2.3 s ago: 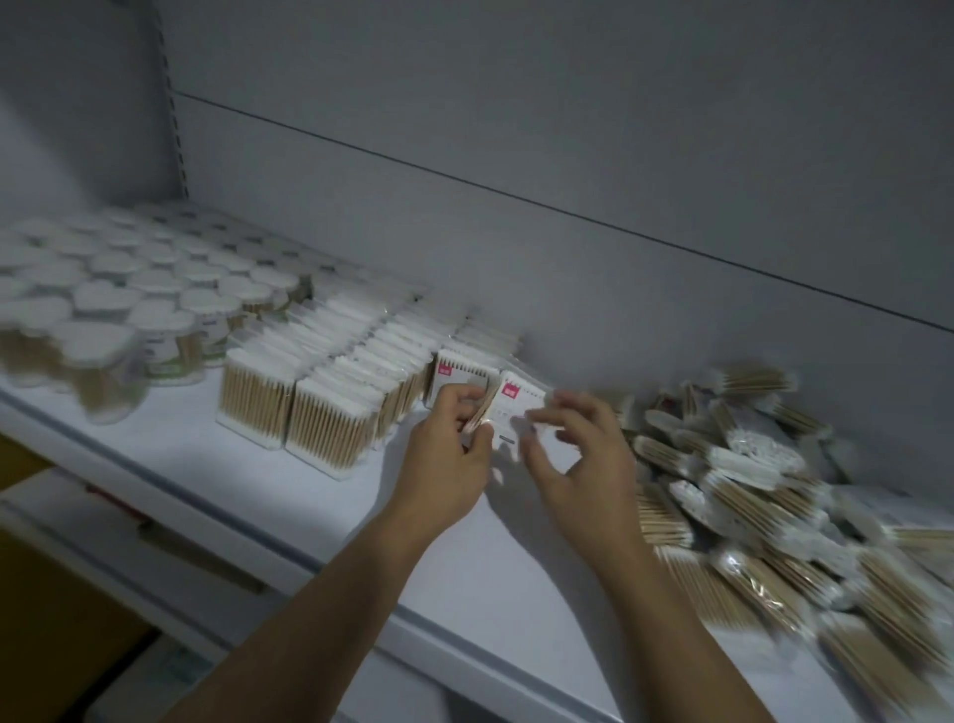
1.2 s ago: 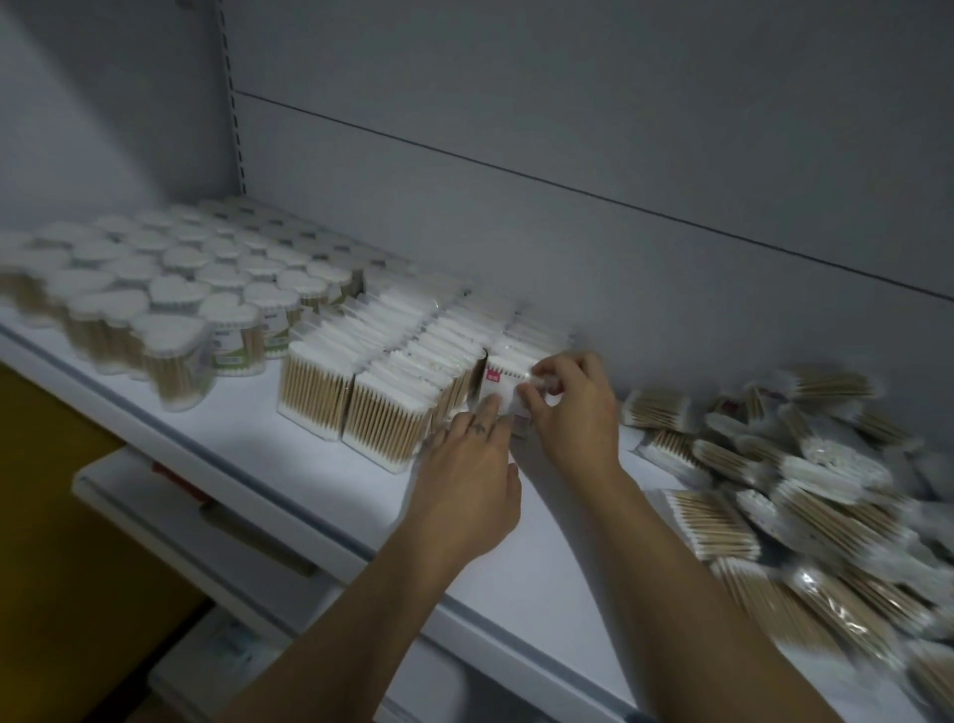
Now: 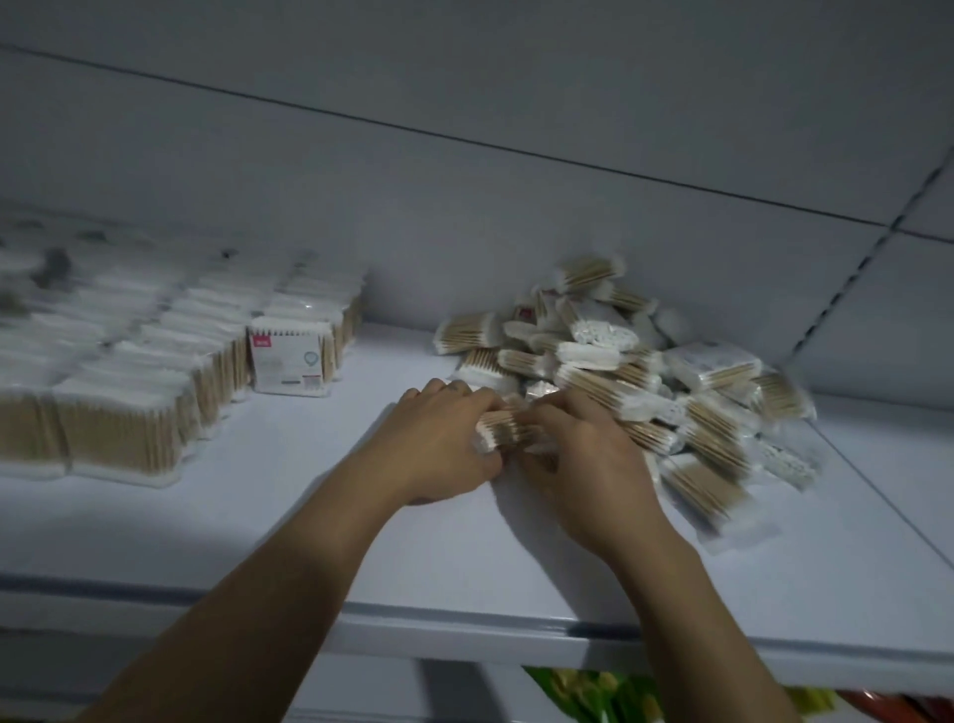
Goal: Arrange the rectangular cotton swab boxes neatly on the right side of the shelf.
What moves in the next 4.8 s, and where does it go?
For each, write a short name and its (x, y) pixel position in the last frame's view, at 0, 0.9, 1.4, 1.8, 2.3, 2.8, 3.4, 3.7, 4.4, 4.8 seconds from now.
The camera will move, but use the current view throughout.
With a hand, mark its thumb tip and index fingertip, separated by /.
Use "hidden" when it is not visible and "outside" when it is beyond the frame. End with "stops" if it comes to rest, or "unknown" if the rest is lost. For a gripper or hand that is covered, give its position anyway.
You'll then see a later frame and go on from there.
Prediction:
rectangular cotton swab pack: (504, 431) (359, 394) (290, 359) (283, 362) (279, 363) (278, 373) (278, 373) (278, 373) hidden hidden
rectangular cotton swab pack: (563, 483) (563, 483) (563, 483) (563, 483) (563, 483) (563, 483) (497, 455) (385, 426) (245, 377) (259, 380)
left hand: (504, 447)/(506, 395) (330, 394)/(317, 376) (299, 421)/(290, 393) (301, 419)/(284, 368) (302, 422)/(290, 392) (541, 466)/(534, 413) (518, 439)/(504, 440) (340, 364)/(372, 405) (288, 448)/(280, 400) (307, 440)/(295, 397)
right hand: (524, 456)/(515, 420) (369, 395)/(373, 347) (305, 351)/(320, 331) (304, 355)/(306, 331) (320, 368)/(314, 298) (560, 433)/(551, 407) (534, 488)/(521, 442) (418, 401)/(414, 377) (260, 342)/(272, 337) (319, 377)/(310, 317)

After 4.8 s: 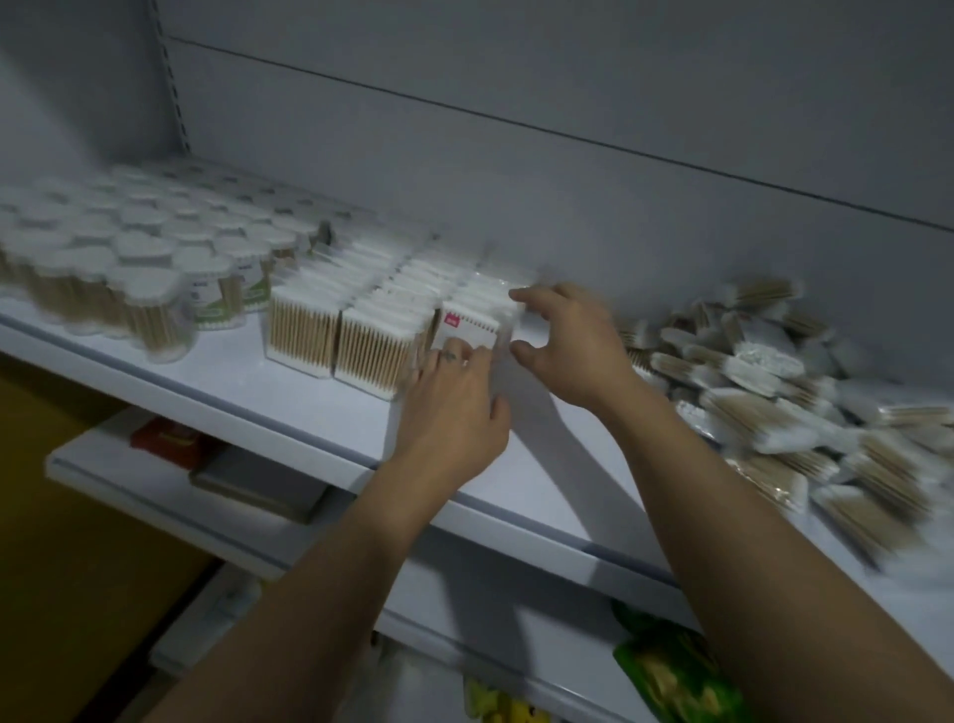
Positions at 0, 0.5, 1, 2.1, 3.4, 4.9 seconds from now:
rectangular cotton swab pack: (769, 480) (769, 480) (736, 489) (580, 412) hidden (446, 346)
rectangular cotton swab pack: (753, 419) (753, 419) (753, 419) (753, 419) (753, 419) (706, 419)
left hand: (498, 386)/(489, 353) (751, 479)/(743, 448) (744, 513)/(733, 446) (544, 393)/(535, 412) (512, 357)/(513, 329) (684, 435)/(677, 416)
right hand: (513, 339)/(512, 291) (793, 467)/(794, 437) (755, 522)/(752, 482) (620, 405)/(613, 379) (551, 372)/(574, 322) (724, 429)/(754, 399)

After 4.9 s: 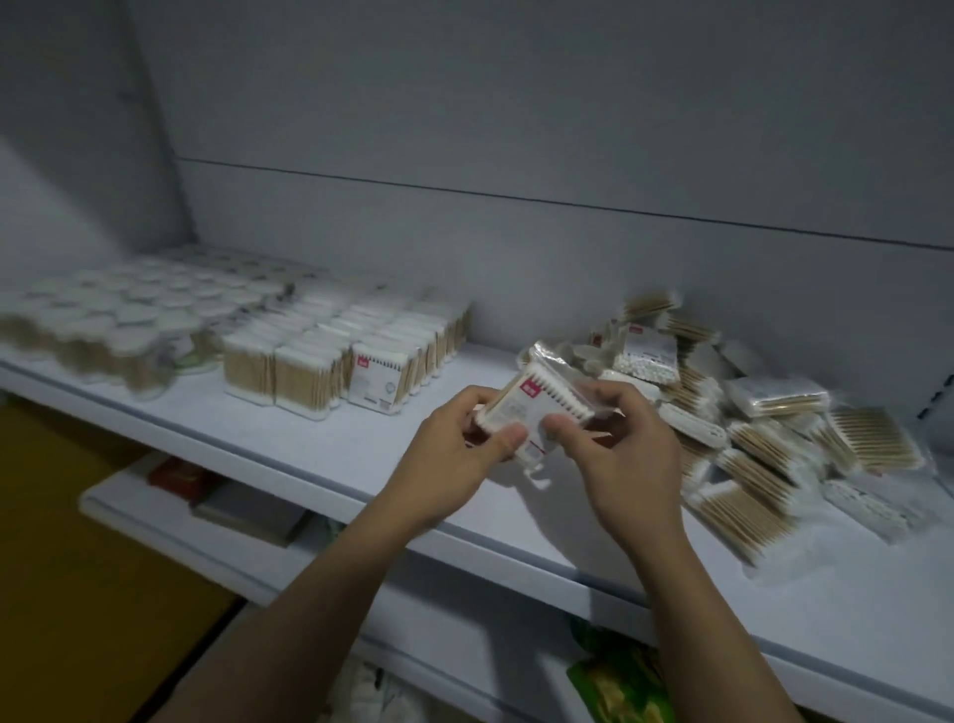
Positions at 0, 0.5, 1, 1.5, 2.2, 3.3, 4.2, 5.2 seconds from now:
rectangular cotton swab pack: (534, 410) (374, 379) (348, 384) (348, 382) (348, 382) (348, 382) hidden hidden
rectangular cotton swab pack: (690, 465) (690, 465) (690, 465) (690, 465) (548, 441) (433, 426) (365, 398) (355, 397)
left hand: (523, 426)/(521, 411) (316, 380)/(322, 360) (297, 368)/(314, 344) (340, 378)/(354, 353) (529, 452)/(533, 401) (423, 400)/(424, 382) (306, 373)/(326, 344) (466, 359)/(479, 330)
right hand: (550, 417)/(572, 390) (391, 380)/(408, 354) (371, 381)/(379, 360) (393, 399)/(428, 345) (519, 457)/(552, 417) (452, 414)/(459, 409) (356, 399)/(369, 373) (476, 396)/(516, 353)

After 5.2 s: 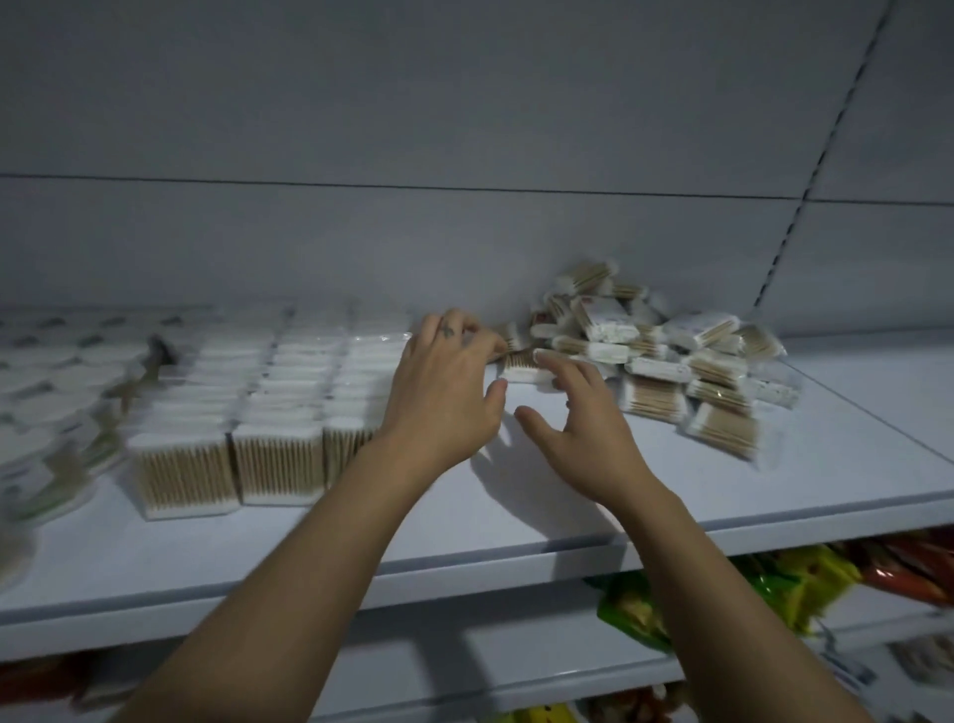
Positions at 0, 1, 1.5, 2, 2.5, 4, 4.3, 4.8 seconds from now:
rectangular cotton swab pack: (507, 338) (510, 332) (493, 303) (470, 303) (441, 332) (453, 318) stops
rectangular cotton swab pack: hidden hidden hidden hidden hidden (520, 353) (512, 355) (530, 333)
left hand: (504, 371)/(498, 336) (502, 339)/(492, 335) (475, 279)/(484, 270) (473, 277)/(469, 266) (438, 308)/(436, 304) (499, 348)/(498, 343) (488, 314)/(492, 333) (513, 334)/(508, 335)
right hand: (517, 405)/(535, 350) (540, 340)/(533, 286) (496, 313)/(502, 284) (471, 320)/(483, 288) (518, 368)/(507, 340) (540, 369)/(539, 346) (526, 357)/(525, 316) (545, 319)/(551, 314)

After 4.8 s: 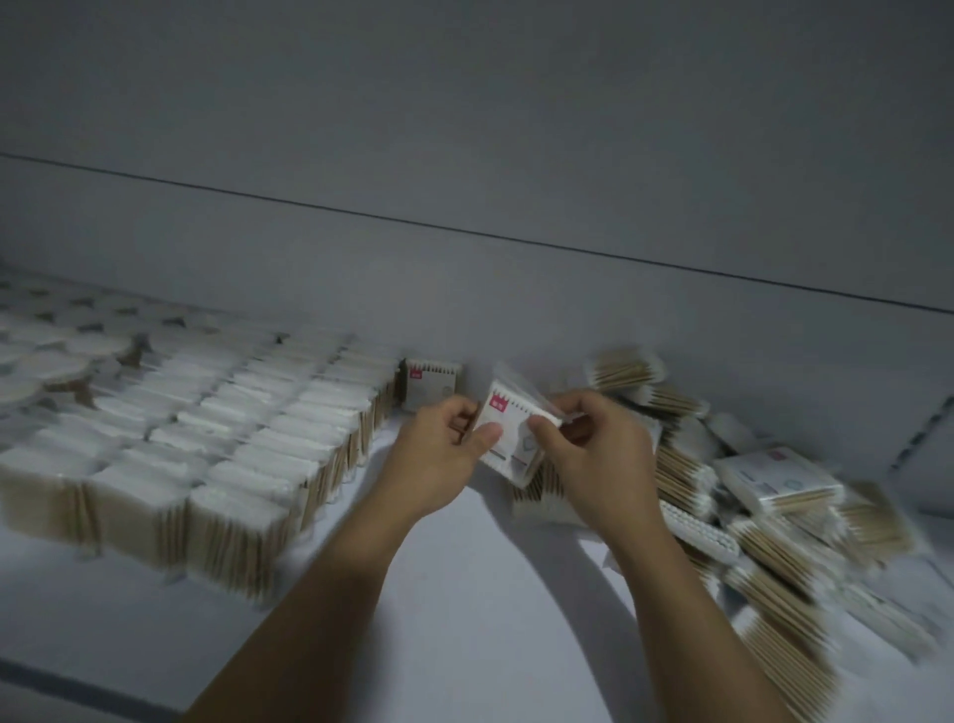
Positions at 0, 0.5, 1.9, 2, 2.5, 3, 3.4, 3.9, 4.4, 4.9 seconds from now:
rectangular cotton swab pack: (516, 429) (424, 398) (429, 395) (429, 395) (429, 395) (429, 395) (429, 395) hidden hidden hidden
rectangular cotton swab pack: (644, 429) (644, 429) (613, 451) (612, 456) (597, 460) (519, 470) (481, 430) (420, 407) (432, 408) (432, 408)
left hand: (497, 423)/(492, 422) (437, 466)/(432, 431) (594, 461)/(585, 435) (590, 470)/(589, 443) (559, 465)/(566, 433) (476, 465)/(482, 441) (431, 470)/(434, 458) (429, 464)/(423, 429) (476, 470)/(475, 439) (519, 524)/(523, 459)
right hand: (534, 418)/(543, 414) (443, 374)/(450, 371) (622, 472)/(630, 418) (624, 475)/(629, 415) (606, 465)/(625, 417) (527, 469)/(555, 450) (490, 410)/(501, 395) (430, 383)/(435, 379) (539, 426)/(533, 389) (555, 557)/(553, 469)

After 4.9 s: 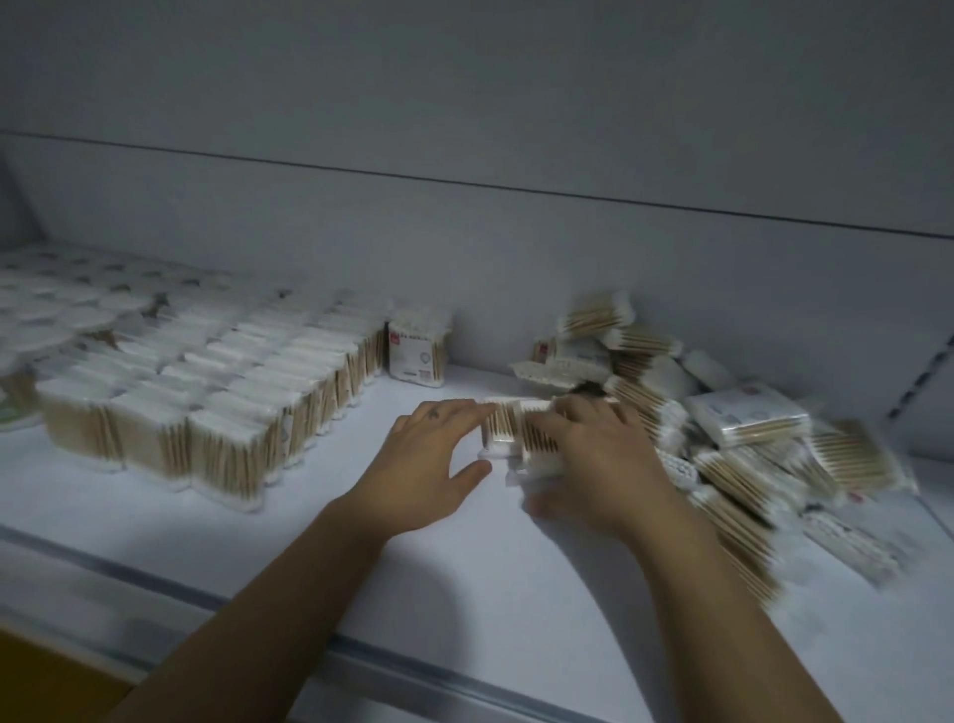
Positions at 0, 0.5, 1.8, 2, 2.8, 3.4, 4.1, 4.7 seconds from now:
rectangular cotton swab pack: (544, 438) (511, 388) (407, 363) (407, 362) (407, 362) (407, 362) hidden hidden
rectangular cotton swab pack: (502, 428) hidden hidden hidden (429, 441) (405, 416) (377, 362) (369, 353)
left hand: (490, 454)/(496, 397) (469, 401)/(470, 371) (398, 437)/(401, 376) (406, 433)/(416, 375) (417, 446)/(420, 416) (389, 410)/(388, 389) (385, 423)/(393, 377) (446, 391)/(443, 341)
right hand: (519, 482)/(523, 405) (541, 372)/(545, 368) (416, 351)/(424, 333) (432, 368)/(439, 314) (431, 408)/(431, 406) (445, 405)/(453, 399) (406, 362)/(412, 347) (565, 363)/(570, 298)

